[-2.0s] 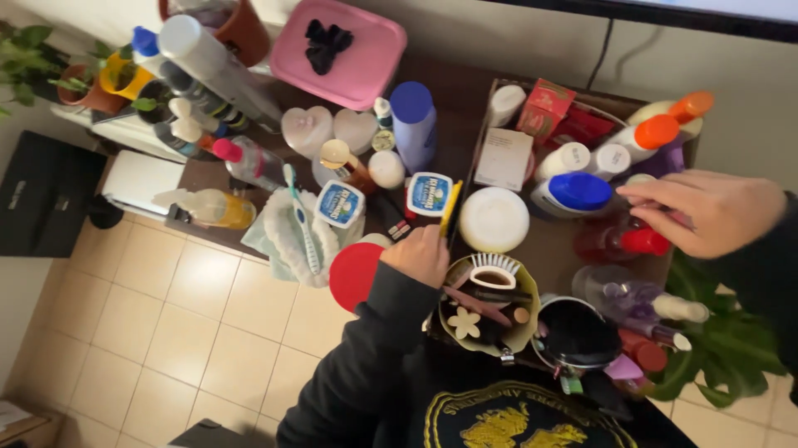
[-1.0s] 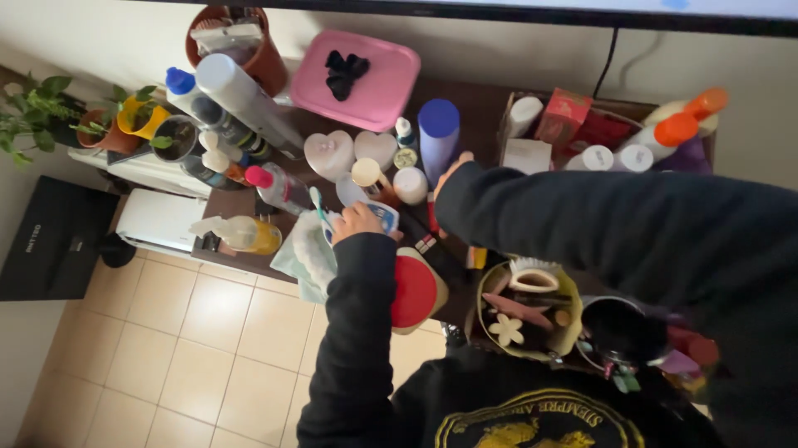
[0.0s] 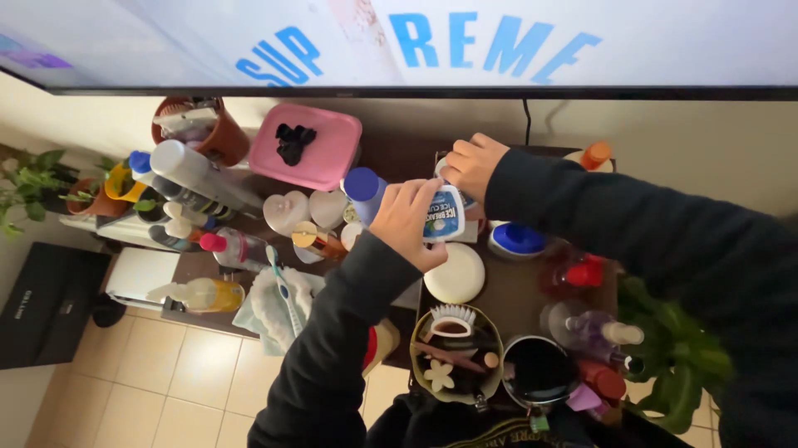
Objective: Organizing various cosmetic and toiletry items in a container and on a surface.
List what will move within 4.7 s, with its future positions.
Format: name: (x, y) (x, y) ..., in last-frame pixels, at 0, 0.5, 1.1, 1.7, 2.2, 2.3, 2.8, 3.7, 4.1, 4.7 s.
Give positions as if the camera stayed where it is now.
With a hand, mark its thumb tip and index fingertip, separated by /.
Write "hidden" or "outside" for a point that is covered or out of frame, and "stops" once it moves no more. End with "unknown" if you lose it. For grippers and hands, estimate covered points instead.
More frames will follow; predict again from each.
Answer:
white gum container with blue label: (441, 214) (453, 229) (480, 225) (457, 219) (456, 219) (456, 219) (457, 221) (457, 221) (469, 215) (467, 219)
left hand: (441, 240)/(437, 178) (443, 261)/(460, 199) (467, 256)/(483, 195) (460, 245)/(460, 190) (475, 235)/(430, 182) (476, 236)/(431, 183) (478, 239)/(428, 182) (480, 239)/(438, 172) (484, 234)/(459, 178) (484, 233)/(456, 177)
right hand: (467, 210)/(450, 178) (465, 207)/(450, 166) (476, 194)/(428, 174) (488, 200)/(446, 168) (494, 197)/(444, 173) (491, 198)/(442, 171) (473, 184)/(432, 178) (493, 182)/(447, 145) (482, 167)/(459, 146) (466, 169)/(462, 163)

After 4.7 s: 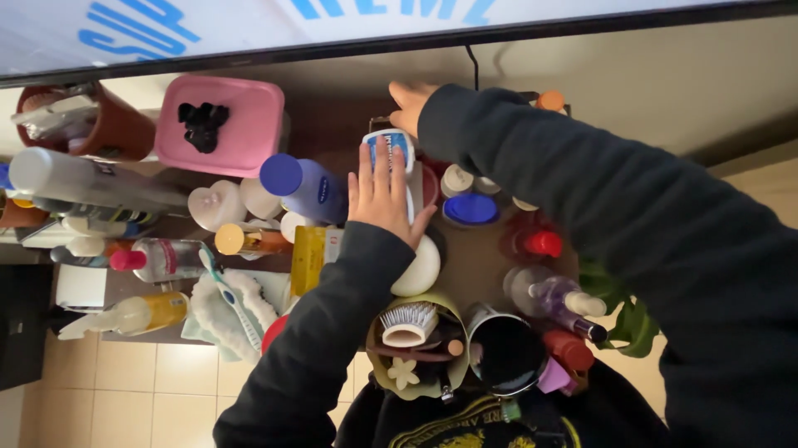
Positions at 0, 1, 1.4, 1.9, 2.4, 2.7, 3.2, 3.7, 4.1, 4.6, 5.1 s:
white gum container with blue label: (410, 199) (395, 207) (401, 206) hidden hidden hidden hidden hidden hidden (382, 201) (382, 201)
white bottle with blue oval cap: (470, 210) (470, 210) (470, 210) (470, 210) (470, 210) (470, 210) (470, 210) (470, 210) (470, 210) (470, 210) (462, 253)
red carton: hidden (443, 148) (443, 153) (449, 151) (442, 168) (441, 167) (438, 165) (453, 158) stops
left hand: (433, 209)/(394, 149) (430, 222)/(389, 144) (429, 211)/(399, 143) (437, 189)/(401, 121) (422, 186)/(393, 121) (419, 183)/(389, 120) (421, 181)/(395, 118) (423, 162)/(437, 135) (440, 158)/(439, 128) (470, 188)/(471, 171) (467, 181)/(478, 169)
right hand: (407, 134)/(403, 126) (448, 139)/(431, 111) (458, 152)/(436, 117) (468, 143)/(429, 114) (420, 137)/(422, 122) (418, 134)/(415, 113) (444, 154)/(447, 117) (475, 154)/(439, 140) (469, 139)/(448, 136) (498, 203)/(488, 191) (461, 278)/(436, 272)

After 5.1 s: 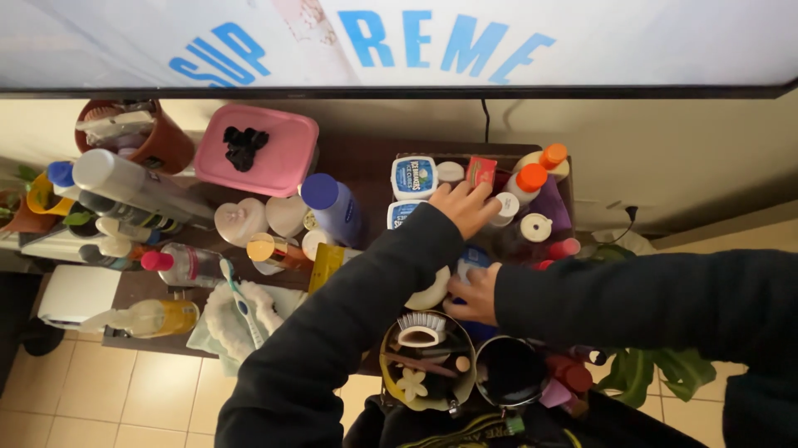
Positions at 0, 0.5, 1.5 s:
white bottle with blue oval cap: (474, 280) (479, 269) (469, 249)
left hand: (481, 213)/(492, 203) (451, 229)/(452, 194) (440, 260)/(421, 205)
right hand: (473, 304)/(448, 297) (507, 282)/(460, 243) (492, 271)/(458, 203)

